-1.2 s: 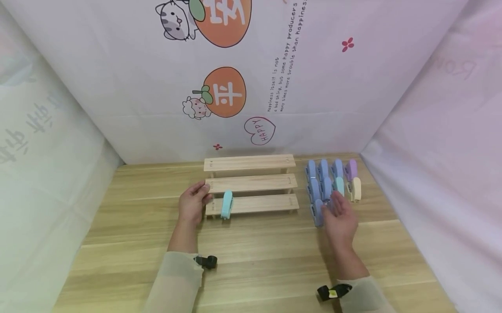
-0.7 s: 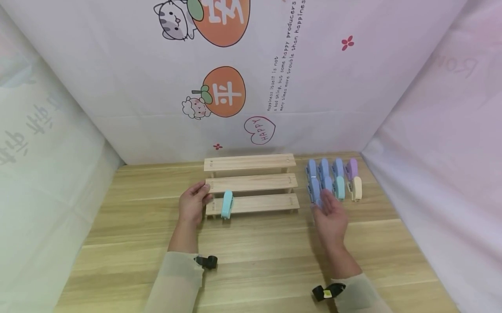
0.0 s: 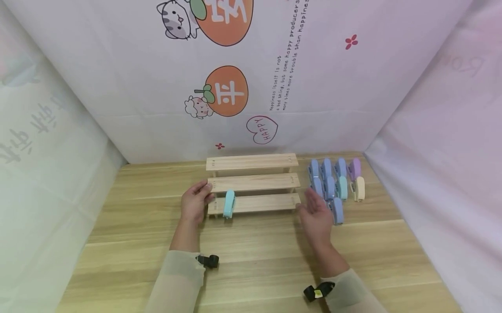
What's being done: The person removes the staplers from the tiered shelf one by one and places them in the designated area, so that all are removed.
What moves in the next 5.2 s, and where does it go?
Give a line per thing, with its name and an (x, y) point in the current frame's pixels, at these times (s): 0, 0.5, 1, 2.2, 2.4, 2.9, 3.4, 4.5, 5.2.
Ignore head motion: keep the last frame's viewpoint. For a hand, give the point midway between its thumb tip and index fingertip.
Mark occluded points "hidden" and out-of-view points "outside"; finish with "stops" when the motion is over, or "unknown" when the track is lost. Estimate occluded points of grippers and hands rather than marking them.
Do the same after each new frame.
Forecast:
turquoise stapler: (229, 204) (229, 204) (229, 204) (229, 204) (229, 204) (229, 203) (228, 203) (236, 202) (249, 198)
right hand: (308, 196) (291, 195) (279, 197) (243, 201) (239, 202) (233, 203) (232, 203) (242, 201) (255, 197)

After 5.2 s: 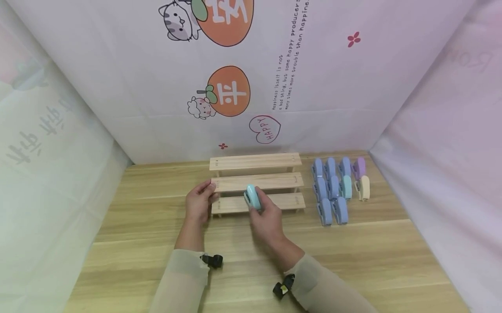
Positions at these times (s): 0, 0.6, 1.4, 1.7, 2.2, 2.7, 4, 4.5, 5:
turquoise stapler: (253, 197) (265, 196) (284, 195) (291, 194) (302, 194) (317, 192) (356, 199) (360, 204) (357, 207)
right hand: (258, 197) (271, 196) (291, 194) (298, 194) (308, 194) (323, 193) (363, 199) (369, 205) (365, 208)

